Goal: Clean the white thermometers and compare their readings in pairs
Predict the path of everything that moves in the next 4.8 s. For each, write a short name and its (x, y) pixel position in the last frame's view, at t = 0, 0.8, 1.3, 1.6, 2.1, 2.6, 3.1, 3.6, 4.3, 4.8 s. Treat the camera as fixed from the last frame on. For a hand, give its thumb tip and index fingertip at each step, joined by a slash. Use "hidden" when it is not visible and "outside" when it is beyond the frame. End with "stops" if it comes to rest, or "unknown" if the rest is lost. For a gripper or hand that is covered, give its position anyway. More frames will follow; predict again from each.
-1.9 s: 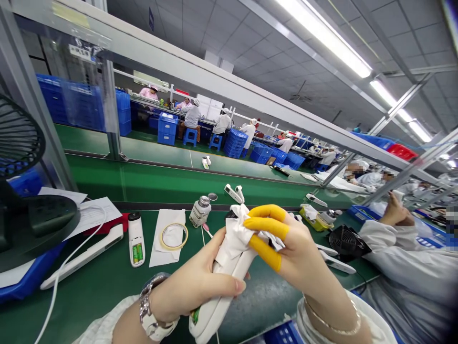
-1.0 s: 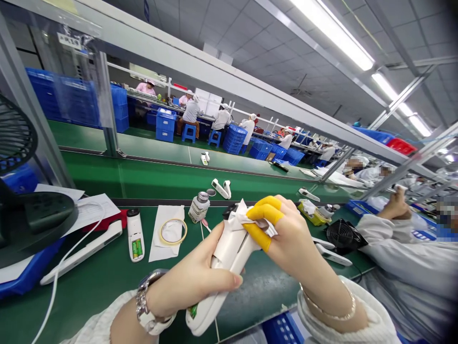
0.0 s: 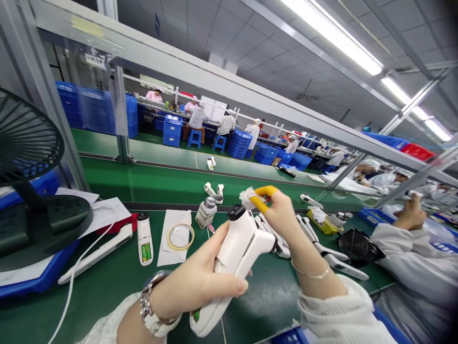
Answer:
white infrared thermometer: (220, 269) (111, 207) (135, 204) (165, 211) (177, 215) (192, 217) (192, 217) (195, 217) (190, 211) (200, 214)
white infrared thermometer: (233, 272) (135, 206) (154, 201) (181, 212) (190, 213) (209, 216) (212, 220) (214, 217) (228, 210) (228, 211)
white wiping cloth: (248, 198) (198, 248) stops
white infrared thermometer: (211, 192) (207, 194) (206, 195) (229, 216) (229, 216) (229, 216) (229, 216) (229, 216) hidden hidden
white infrared thermometer: (220, 192) (221, 200) (222, 202) (233, 214) (237, 211) (237, 211) (237, 211) (237, 211) hidden hidden
left hand: (250, 285)/(246, 225) (137, 191)/(136, 176) (154, 188)/(150, 173) (177, 194)/(170, 179) (177, 192)/(187, 187) (197, 200)/(196, 187) (201, 207)/(193, 185) (202, 206)/(196, 185) (182, 194)/(176, 180) (199, 204)/(191, 180)

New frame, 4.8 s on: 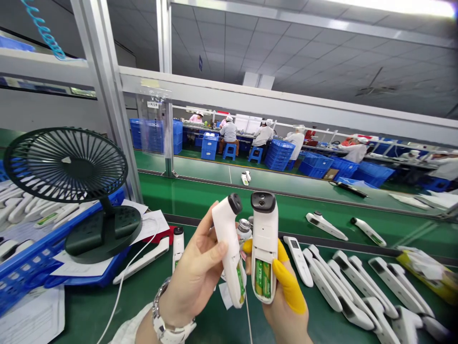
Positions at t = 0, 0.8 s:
left hand: (228, 237)/(221, 206) (236, 244)/(231, 216)
right hand: (272, 256)/(259, 228) (260, 263)/(267, 229)

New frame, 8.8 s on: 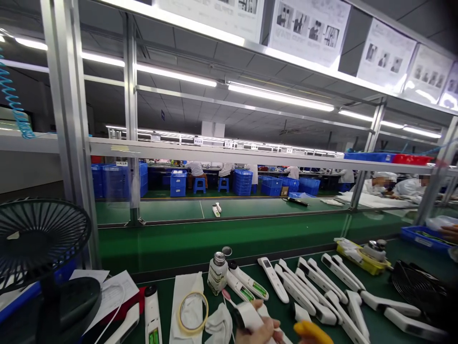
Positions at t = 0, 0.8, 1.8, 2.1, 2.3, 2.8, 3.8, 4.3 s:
white infrared thermometer: (252, 320) (208, 301) (201, 292) (206, 291) (209, 290) (210, 288) (202, 292) (202, 292)
white infrared thermometer: hidden (279, 299) (214, 280) (221, 276) (221, 276) (226, 274) (219, 279) (220, 281)
left hand: (268, 308)/(259, 299) (213, 270)/(205, 258) (198, 253)/(217, 262) unknown

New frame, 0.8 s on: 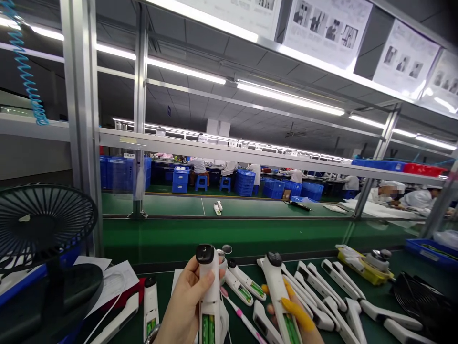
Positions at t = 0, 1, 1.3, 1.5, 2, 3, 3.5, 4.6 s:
white infrared thermometer: (209, 296) (202, 288) (206, 287) (209, 287) (211, 284) (203, 288) (203, 287) (202, 292)
white infrared thermometer: (281, 301) (216, 281) (223, 277) (223, 277) (228, 276) (222, 281) (222, 283) (220, 285)
left hand: (215, 266)/(207, 254) (201, 249)/(218, 259) unknown
right hand: (282, 297)/(274, 288) (210, 272)/(219, 251) (212, 267)/(222, 251) (220, 266)/(218, 263) (231, 270)/(226, 259) (225, 279)/(225, 265) (230, 279)/(224, 267) (220, 273)/(221, 262)

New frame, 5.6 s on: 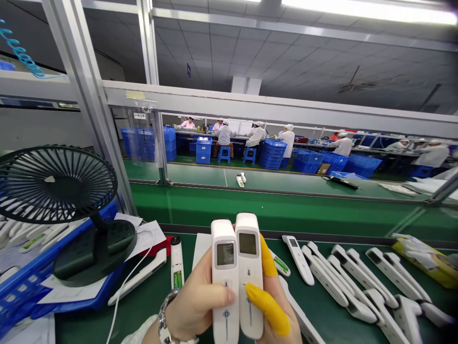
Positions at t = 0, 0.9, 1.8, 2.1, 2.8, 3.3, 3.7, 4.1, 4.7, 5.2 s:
white infrared thermometer: (225, 282) (150, 331) (156, 336) (153, 336) (184, 327) outside outside outside outside outside
white infrared thermometer: (250, 275) (226, 292) (224, 322) stops
roll of masking tape: hidden (211, 265) (201, 268) (207, 281) (207, 321) (213, 322) (216, 334) outside outside outside
white tissue sheet: (199, 254) (199, 254) (184, 293) (191, 298) stops
left hand: (240, 287)/(248, 250) (162, 305)/(166, 309) (173, 317)/(171, 306) (171, 315)/(169, 307) outside/(199, 327) outside/(208, 342) outside outside outside outside
right hand: (252, 280)/(252, 244) (235, 307)/(232, 294) (201, 278)/(202, 259) (214, 276)/(220, 258) outside/(223, 335) outside/(212, 341) outside/(222, 329) outside/(239, 318) outside outside

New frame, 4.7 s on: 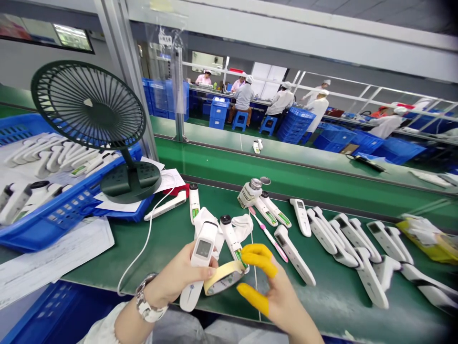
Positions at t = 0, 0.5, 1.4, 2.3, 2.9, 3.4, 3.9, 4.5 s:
white infrared thermometer: (199, 265) (203, 267) (215, 260) (200, 253) (209, 270) (203, 267) (205, 245) (200, 263)
roll of masking tape: (224, 278) (218, 285) hidden hidden (199, 246) (197, 243) (193, 233) (212, 252)
left hand: (217, 270)/(214, 253) (210, 266)/(213, 262) (212, 263)/(220, 255) (203, 253)/(204, 241) (205, 260)/(212, 256) (210, 262)/(215, 262) (203, 249)/(211, 238) (202, 223)/(215, 238)
right hand: (244, 283)/(243, 258) (233, 262)/(226, 261) (229, 269)/(219, 265) (215, 256)/(211, 256) (218, 258)/(212, 258) (212, 258)/(211, 257) (229, 238)/(224, 238) (232, 265)/(222, 256)

